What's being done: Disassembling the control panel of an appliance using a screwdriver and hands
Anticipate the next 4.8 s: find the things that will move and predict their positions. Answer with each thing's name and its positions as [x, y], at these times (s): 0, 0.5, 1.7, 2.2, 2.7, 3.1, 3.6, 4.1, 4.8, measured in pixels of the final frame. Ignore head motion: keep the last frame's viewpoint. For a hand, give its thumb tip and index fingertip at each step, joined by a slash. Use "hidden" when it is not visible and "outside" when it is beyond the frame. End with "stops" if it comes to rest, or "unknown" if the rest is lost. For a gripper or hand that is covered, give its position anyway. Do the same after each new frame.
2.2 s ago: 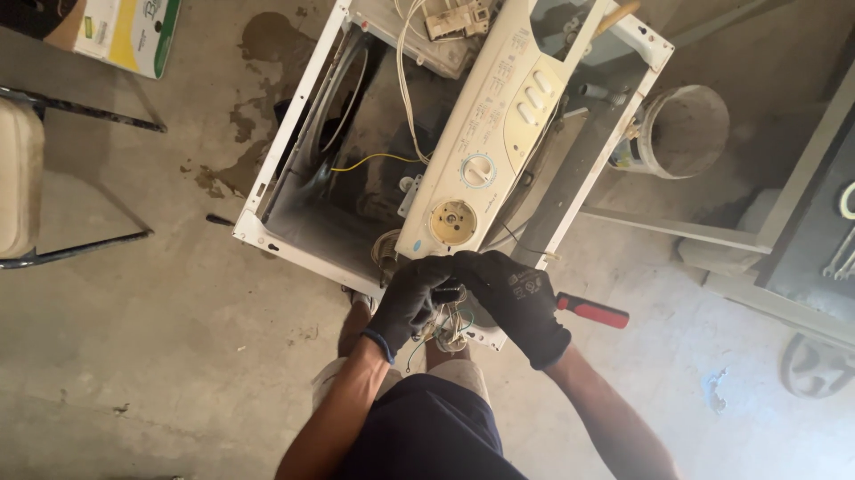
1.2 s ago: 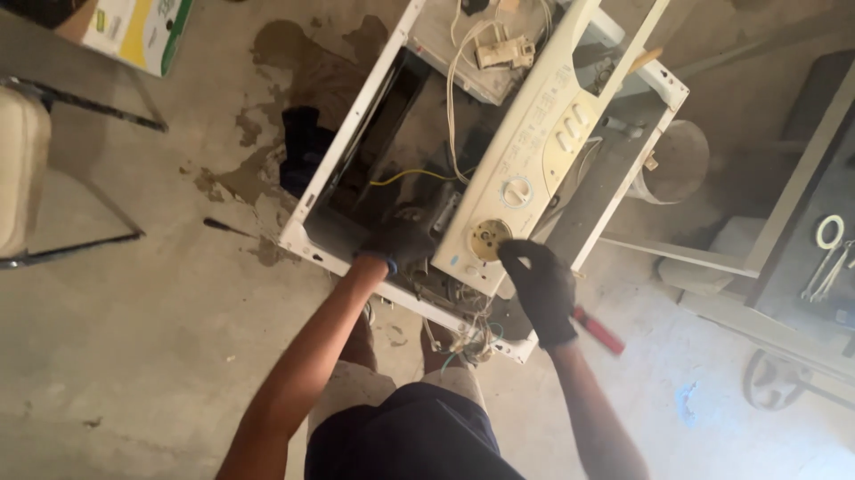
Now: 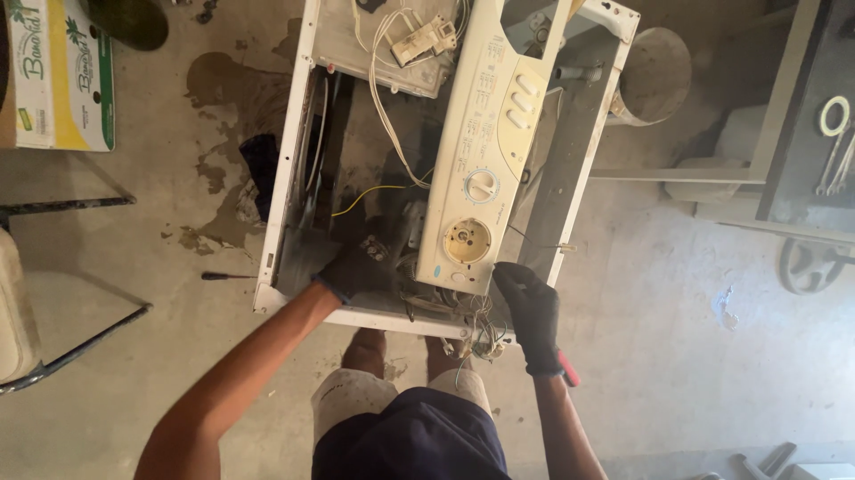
red-handled screwdriver: [562, 363] [523, 452] hidden hidden hidden hidden [556, 449] [610, 434] [564, 446]
left hand: [437, 272]/[421, 211] [439, 304]/[432, 275] [413, 244]/[453, 204] [424, 244]/[450, 211] [509, 402]/[484, 412] [475, 390]/[457, 376] [454, 241]/[456, 236] [461, 225]/[458, 180] [462, 224]/[458, 180]
right hand: [494, 269]/[503, 262] [482, 351]/[478, 348] [506, 252]/[504, 247] [523, 258]/[516, 258] [530, 470]/outside [548, 427]/[523, 436] [538, 425]/[539, 403] [585, 411]/[579, 378] [555, 418]/[550, 407]

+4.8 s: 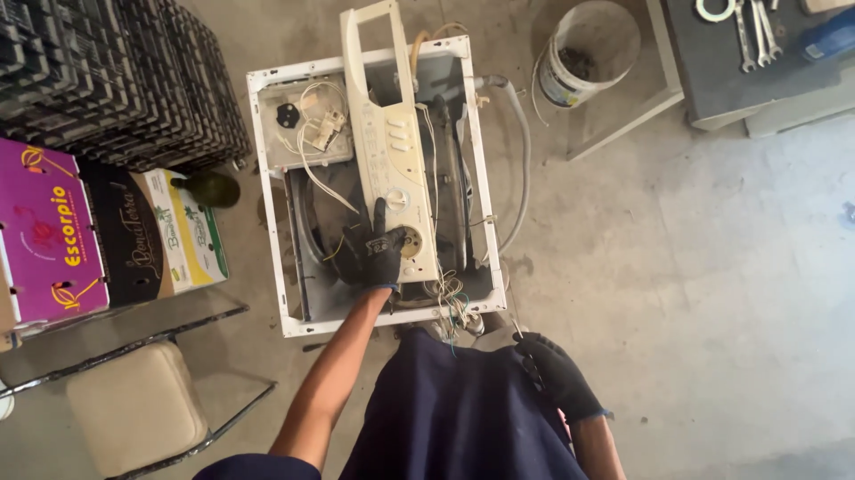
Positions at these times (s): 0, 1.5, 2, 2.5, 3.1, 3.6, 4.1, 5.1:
red-handled screwdriver: [541, 381] [548, 379] [569, 358] [523, 319] [438, 240] [430, 236] [406, 237] [403, 235]
left hand: [405, 232]/[381, 202] [399, 233]/[379, 206] [400, 231]/[379, 206] [396, 262]/[398, 249] [401, 248]/[389, 232] [400, 248]/[390, 232] [405, 246]/[394, 230] [425, 243]/[416, 227]
right hand: [529, 360]/[516, 349] [534, 350]/[526, 351] [560, 331]/[555, 329] [528, 336]/[516, 312] [438, 250]/[442, 233] [439, 250]/[436, 239] [425, 241]/[417, 231] [398, 221]/[411, 222]

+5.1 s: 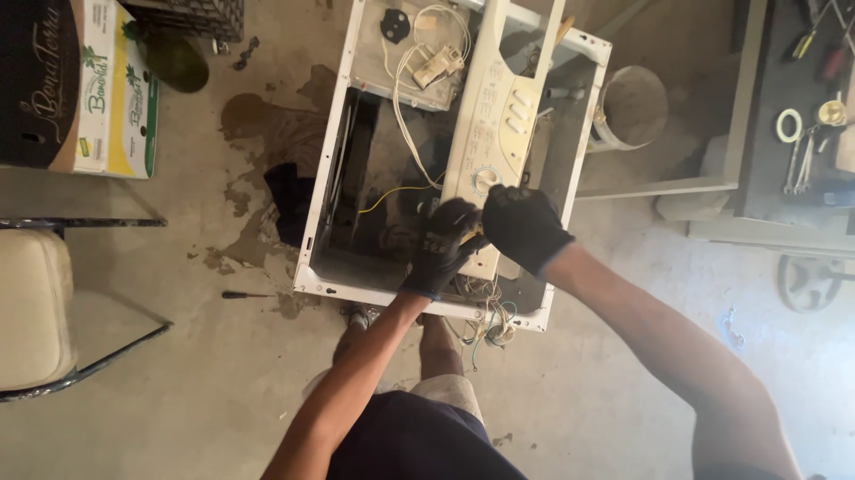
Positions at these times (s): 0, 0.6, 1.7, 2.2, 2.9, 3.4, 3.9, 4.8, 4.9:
red-handled screwdriver: [486, 221] hidden hidden hidden hidden hidden hidden [502, 235] [503, 233]
left hand: [483, 235]/[481, 214] [467, 220]/[464, 222] [448, 219]/[449, 201] [416, 213]/[410, 200] [476, 223]/[454, 219] [475, 218]/[450, 219] [468, 221]/[443, 219] [474, 220]/[449, 224] [475, 221]/[449, 224]
right hand: [492, 205]/[496, 210] [477, 229]/[501, 226] [460, 208]/[471, 224] [476, 224]/[476, 208] [486, 223]/[490, 223] [462, 228]/[477, 224] [474, 229]/[476, 237] [502, 246]/[501, 250] [501, 241]/[506, 246]

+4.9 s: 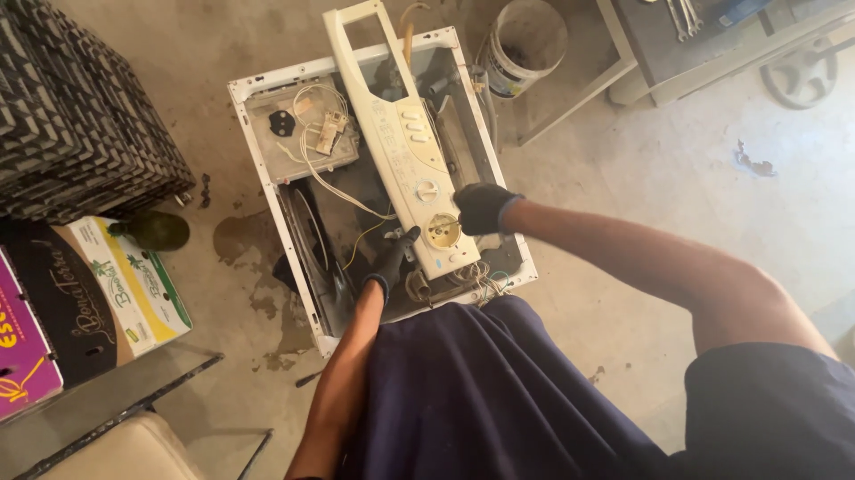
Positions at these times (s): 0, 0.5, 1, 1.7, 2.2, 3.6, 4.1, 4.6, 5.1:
red-handled screwdriver: [457, 219] [456, 225] [451, 221] [448, 220] [453, 219] [446, 222] [472, 224] [474, 233] [473, 233]
left hand: [428, 223]/[415, 235] [423, 216]/[411, 228] [420, 220]/[408, 225] [422, 224]/[412, 230] [416, 224]/[406, 227] [418, 224]/[403, 226] [414, 225]/[393, 220] stops
right hand: [458, 226]/[465, 227] [454, 228]/[456, 223] [441, 225]/[452, 230] [453, 242]/[455, 223] [465, 235]/[464, 230] [450, 233]/[445, 222] [484, 231]/[477, 222] [480, 240]/[474, 230] [482, 240]/[475, 230]

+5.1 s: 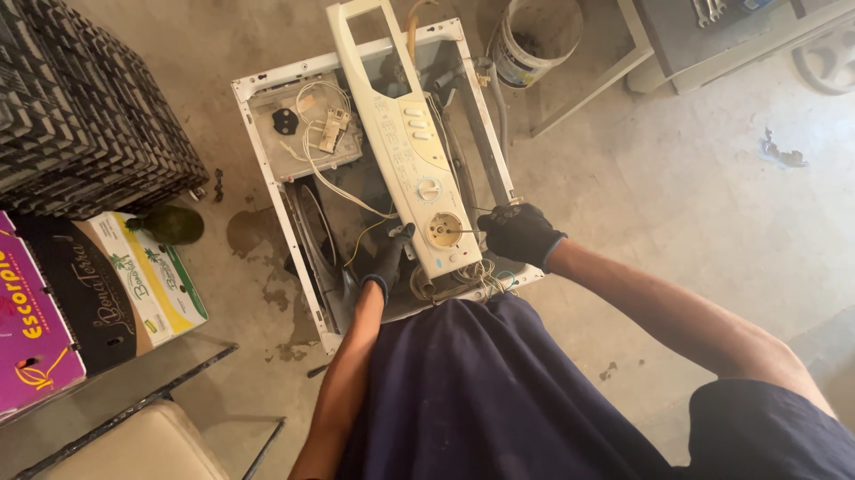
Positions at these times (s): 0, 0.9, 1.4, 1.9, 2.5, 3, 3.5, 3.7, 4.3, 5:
red-handled screwdriver: [481, 231] [469, 231] [473, 228] [557, 256] [567, 266] [569, 262] [537, 250] [546, 256] [544, 257] [541, 262]
black round dial piece: [285, 121] [285, 121] [285, 121] [285, 121] [269, 108] [240, 120] [438, 230] stops
left hand: [421, 219]/[403, 217] [432, 218]/[414, 224] [424, 219]/[403, 227] [298, 139]/[300, 144] [293, 137]/[278, 113] [284, 126]/[267, 122] [441, 240]/[437, 227] [440, 244]/[434, 217] [439, 233]/[434, 224] [434, 226]/[427, 227]
right hand: [489, 238]/[483, 228] [474, 233]/[480, 225] [481, 233]/[474, 218] [560, 265]/[557, 256] [564, 273]/[572, 269] [571, 265]/[568, 261] [539, 252]/[533, 249] [548, 260]/[542, 258] [545, 261]/[540, 260] [542, 267]/[539, 265]

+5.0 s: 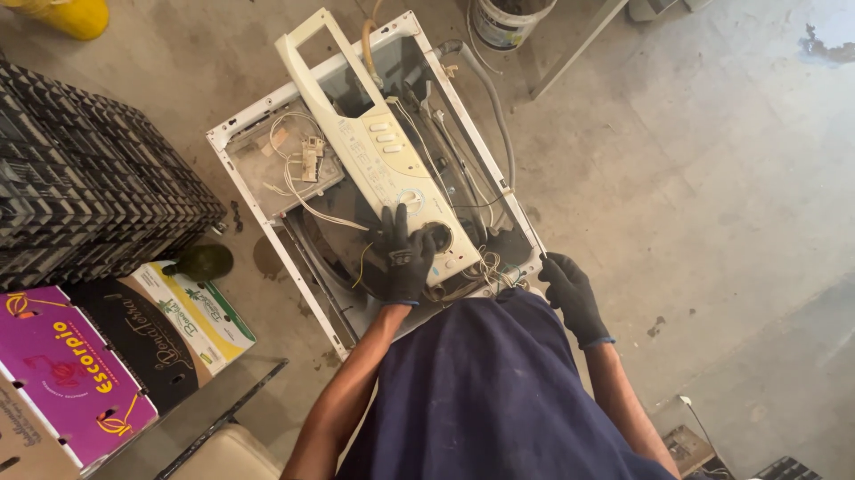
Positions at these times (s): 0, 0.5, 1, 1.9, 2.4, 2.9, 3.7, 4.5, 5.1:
red-handled screwdriver: [545, 253] [547, 255] [544, 256] [549, 256] [548, 257] [551, 259] [560, 262] [570, 268] [588, 287]
left hand: [428, 236]/[422, 237] [428, 232]/[418, 239] [439, 228]/[430, 228] [446, 243]/[439, 229] [443, 242]/[438, 230] [441, 245]/[439, 229] [439, 246]/[441, 228] [446, 246]/[441, 228] [420, 234]/[410, 230]
right hand: [546, 259]/[544, 256] [547, 262]/[546, 258] [544, 263]/[544, 260] [550, 261]/[549, 258] [549, 261]/[547, 259] [552, 263]/[550, 261] [561, 268]/[559, 266] [570, 274]/[567, 272] [587, 292]/[581, 292]

